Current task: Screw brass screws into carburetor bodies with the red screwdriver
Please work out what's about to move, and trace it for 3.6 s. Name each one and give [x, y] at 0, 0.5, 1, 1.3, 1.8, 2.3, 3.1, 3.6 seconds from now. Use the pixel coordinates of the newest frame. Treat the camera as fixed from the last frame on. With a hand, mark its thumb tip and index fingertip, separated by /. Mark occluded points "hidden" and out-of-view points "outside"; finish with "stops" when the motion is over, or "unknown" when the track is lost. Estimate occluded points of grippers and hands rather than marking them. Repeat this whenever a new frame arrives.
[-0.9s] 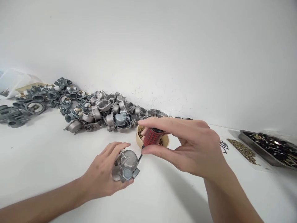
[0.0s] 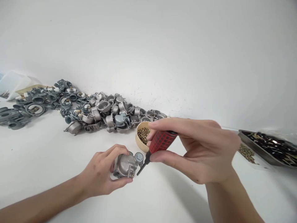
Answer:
red-handled screwdriver: [159, 144] [153, 146] [153, 153] [152, 155] [151, 154] [151, 152] [150, 160] [151, 156]
right hand: [148, 152]/[149, 126] [145, 154]/[143, 132] [155, 154]/[139, 140] [148, 161]/[136, 141] [152, 156]/[138, 143] [149, 158]/[138, 141] [156, 158]/[144, 163] [152, 151]/[141, 159]

